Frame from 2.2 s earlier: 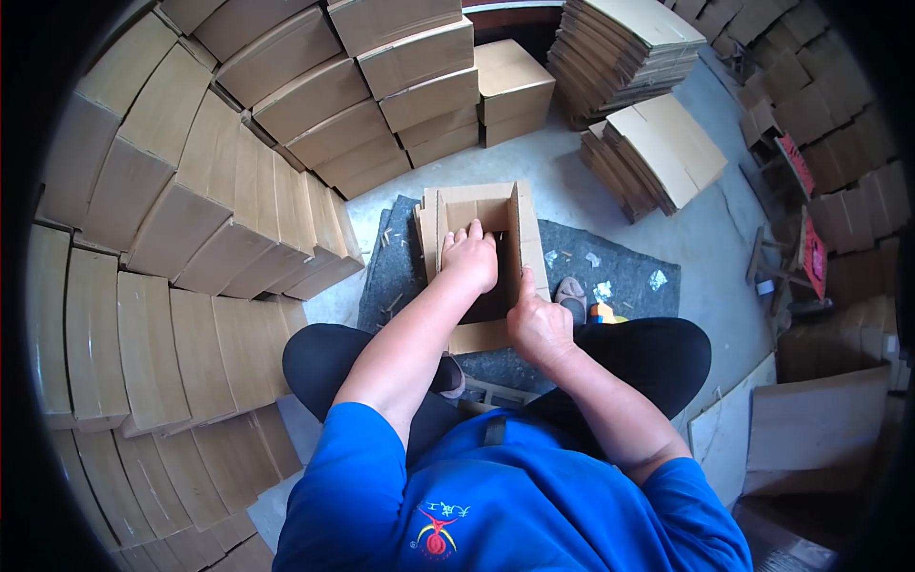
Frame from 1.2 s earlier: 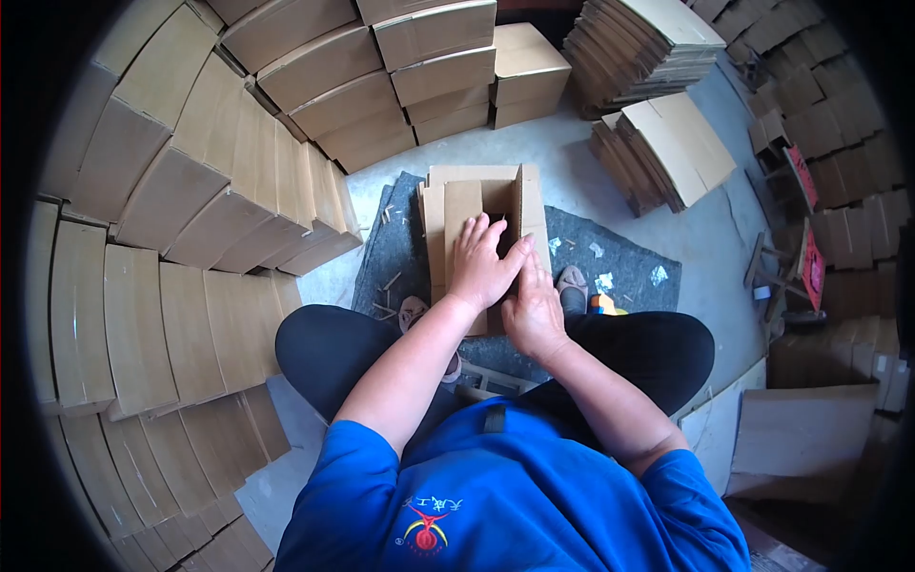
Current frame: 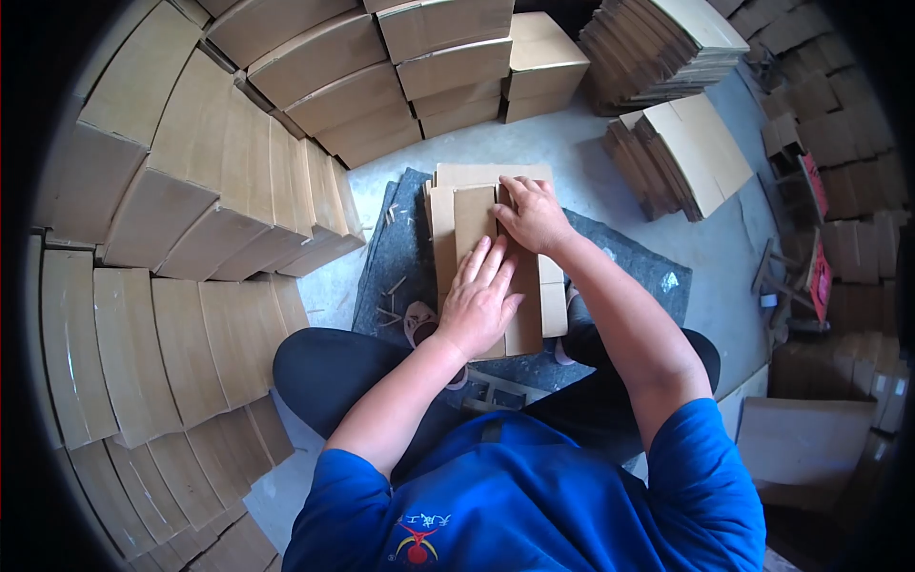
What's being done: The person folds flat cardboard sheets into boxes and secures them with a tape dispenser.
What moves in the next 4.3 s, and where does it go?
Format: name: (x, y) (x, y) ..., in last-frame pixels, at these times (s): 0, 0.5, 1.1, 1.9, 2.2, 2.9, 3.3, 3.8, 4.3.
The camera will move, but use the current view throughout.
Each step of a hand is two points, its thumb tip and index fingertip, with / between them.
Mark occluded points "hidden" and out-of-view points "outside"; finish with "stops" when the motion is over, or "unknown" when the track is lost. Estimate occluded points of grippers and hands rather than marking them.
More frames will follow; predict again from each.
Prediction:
small brown cardboard box: (497, 269) (498, 271) (495, 273) (494, 257) (500, 251) (511, 250) (498, 259) stops
blue and orange tape dispenser: (632, 339) (632, 339) (632, 339) (632, 339) (632, 339) (631, 327) (679, 299) (632, 312) (600, 214)
left hand: (518, 295)/(511, 255) (512, 323)/(506, 275) (518, 362)/(509, 306) (507, 335)/(506, 301) (515, 347)/(509, 299) (514, 349)/(510, 304) (592, 303)/(611, 266) (580, 258)/(593, 256) (419, 192)/(428, 191)
right hand: (497, 209)/(505, 182) (489, 213)/(502, 179) (486, 217)/(500, 185) (508, 236)/(501, 187) (526, 234)/(527, 191) (603, 345)/(616, 345) (657, 343)/(674, 315) (661, 358)/(658, 313) (628, 212)/(632, 212)

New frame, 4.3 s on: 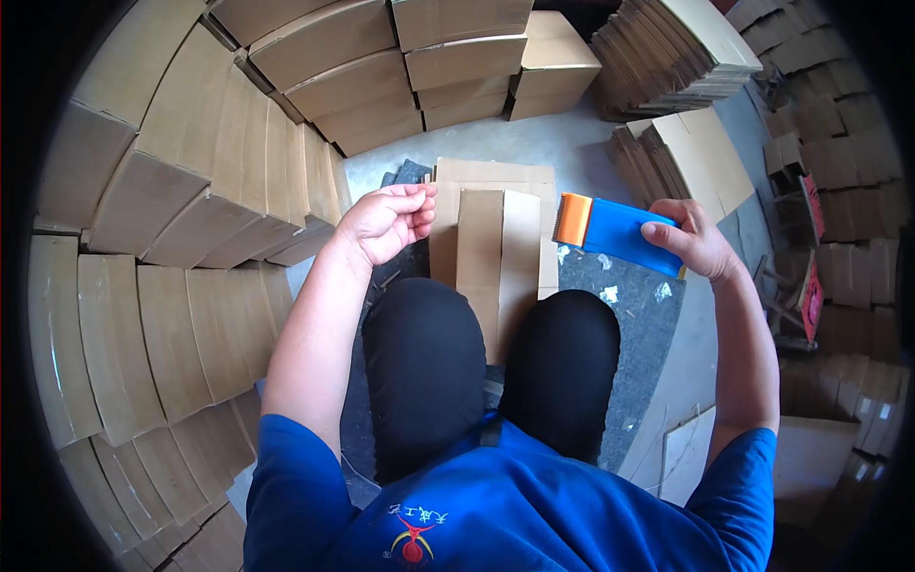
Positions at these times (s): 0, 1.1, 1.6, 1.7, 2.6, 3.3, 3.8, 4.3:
small brown cardboard box: (499, 272) (499, 272) (503, 251) (501, 258) (504, 259) (507, 256) (504, 270) (509, 279)
blue and orange tape dispenser: (619, 235) (587, 229) (587, 231) (587, 230) (597, 232) (580, 243) (584, 262) (670, 257)
left hand: (423, 190)/(432, 189) (424, 215)/(427, 204) (503, 168)/(505, 163) (521, 182)/(519, 186) (521, 192)/(513, 200) (525, 220)/(511, 194) (521, 200)/(510, 190) (539, 279)/(513, 228)
right hand: (642, 231)/(642, 228) (601, 215)/(613, 230) (605, 219)/(610, 231) (606, 218)/(610, 229) (600, 214)/(618, 226) (549, 249)/(540, 215) (589, 258)/(601, 256) (700, 255)/(694, 254)

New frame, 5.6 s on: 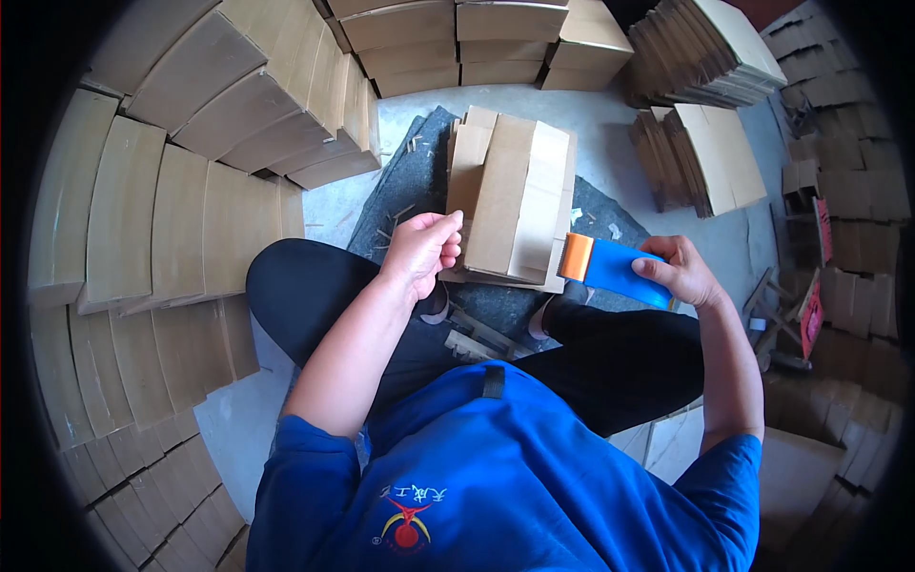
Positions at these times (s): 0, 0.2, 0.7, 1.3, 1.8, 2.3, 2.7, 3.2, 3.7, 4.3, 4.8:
blue and orange tape dispenser: (618, 270) (601, 263) (585, 276) (596, 280) (579, 277) (570, 314) (523, 300) (609, 275) (646, 274) (660, 268) (617, 259)
left hand: (458, 212)/(457, 225) (460, 206)/(452, 221) (465, 237)/(441, 248) (536, 293)/(521, 229) (537, 290)/(526, 225) (499, 281)/(530, 226) (526, 135)/(512, 109) (459, 159)/(449, 165) (455, 179)/(440, 180) (521, 183)/(528, 185) (533, 191)/(568, 222)
right hand: (632, 268)/(637, 267) (616, 257)/(623, 260) (600, 274)/(606, 275) (612, 277)/(614, 278) (579, 274)/(598, 279) (531, 326)/(533, 305) (508, 321)/(525, 294) (609, 283)/(605, 239) (651, 277)/(647, 257) (697, 287)/(676, 249) (652, 277)/(637, 239)

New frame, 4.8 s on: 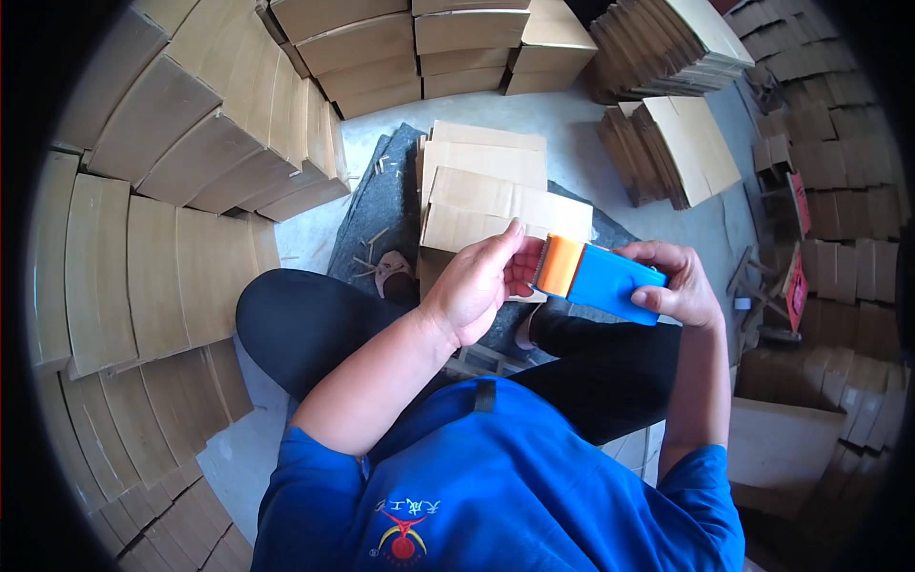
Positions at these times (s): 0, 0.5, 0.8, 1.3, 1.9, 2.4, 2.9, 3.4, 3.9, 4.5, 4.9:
small brown cardboard box: (503, 214) (503, 214) (503, 214) (503, 214) (503, 214) (503, 214) (461, 221) (451, 228) (492, 228) (502, 219) (512, 221)
blue and orange tape dispenser: (600, 279) (566, 244) (540, 220) (517, 219) (524, 214) (519, 212) (519, 212) (498, 210) (509, 212) (570, 232) (623, 251)
left hand: (511, 221)/(548, 247) (416, 188)/(417, 191) (400, 171)/(394, 182) (406, 194)/(402, 202) (408, 195)/(406, 203) (405, 188)/(401, 197) (422, 199)/(423, 205) (402, 222)/(387, 222) (444, 185)/(411, 169) (447, 186)/(430, 178) (446, 186)/(426, 178)
right hand: (638, 298)/(620, 257) (584, 245)/(582, 218) (536, 201)/(552, 194) (509, 211)/(528, 196) (462, 246)/(459, 217) (444, 258)/(421, 233) (448, 267)/(413, 231) (511, 204)/(530, 167) (513, 213)/(531, 181) (567, 221)/(591, 226) (624, 243)/(636, 245)

